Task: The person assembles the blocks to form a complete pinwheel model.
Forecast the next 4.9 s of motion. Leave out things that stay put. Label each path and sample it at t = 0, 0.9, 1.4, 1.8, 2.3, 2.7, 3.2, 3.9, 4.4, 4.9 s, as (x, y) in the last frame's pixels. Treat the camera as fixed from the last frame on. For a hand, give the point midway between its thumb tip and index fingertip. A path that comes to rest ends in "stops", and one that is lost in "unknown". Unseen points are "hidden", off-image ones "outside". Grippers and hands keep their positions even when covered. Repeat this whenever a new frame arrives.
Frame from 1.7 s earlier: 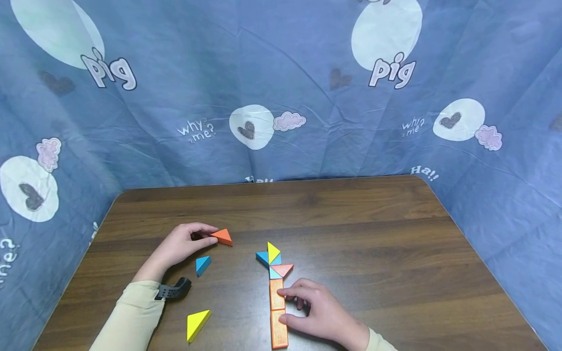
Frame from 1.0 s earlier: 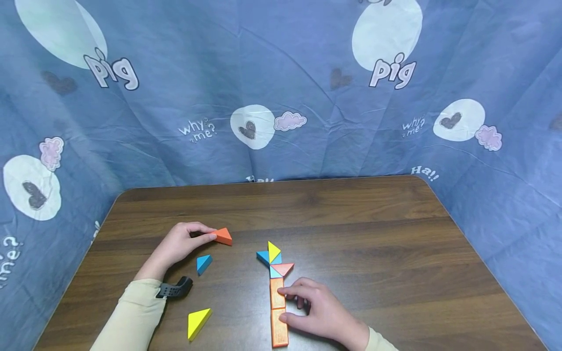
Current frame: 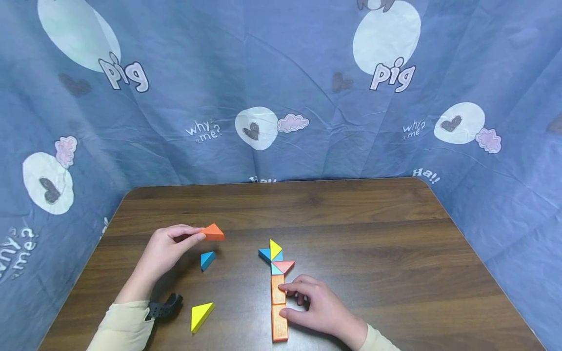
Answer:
red-orange triangular block: (213, 232) (238, 245) (251, 250) (258, 257) stops
left hand: (198, 232) (222, 246) (234, 252) (243, 259) (244, 261) (245, 261) (245, 262) (245, 262) (244, 261) (238, 249)

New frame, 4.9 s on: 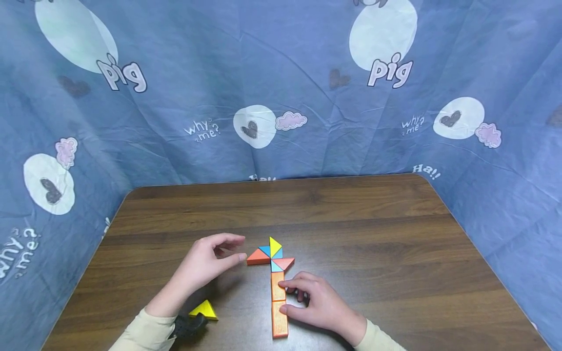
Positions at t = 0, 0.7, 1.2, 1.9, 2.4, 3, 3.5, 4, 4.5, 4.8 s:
small blue triangular block: (205, 256) (205, 256) (205, 256) (205, 256) (205, 257) (206, 257) (205, 250) (221, 251) (236, 259) (244, 261)
left hand: (238, 247) (208, 239) (191, 240) (192, 250) (197, 255) (199, 256) (196, 250) (212, 251) (228, 259) (236, 262)

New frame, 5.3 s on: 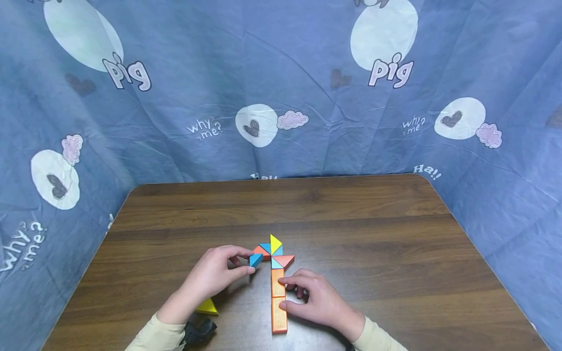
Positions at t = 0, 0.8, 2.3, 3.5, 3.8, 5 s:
left hand: (247, 262) (251, 270) (250, 278) (252, 274) stops

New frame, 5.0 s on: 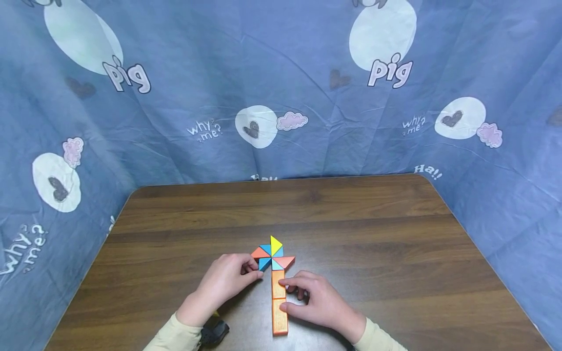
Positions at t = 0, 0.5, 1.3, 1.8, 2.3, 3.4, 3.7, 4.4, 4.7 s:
yellow triangular block: (216, 314) (216, 314) (216, 314) (216, 314) (203, 310) (205, 311) (213, 305) (242, 291) (254, 287)
left hand: (253, 273) (246, 268) (198, 277) (190, 298) (197, 307) (196, 311) (204, 307) (234, 297) (244, 294)

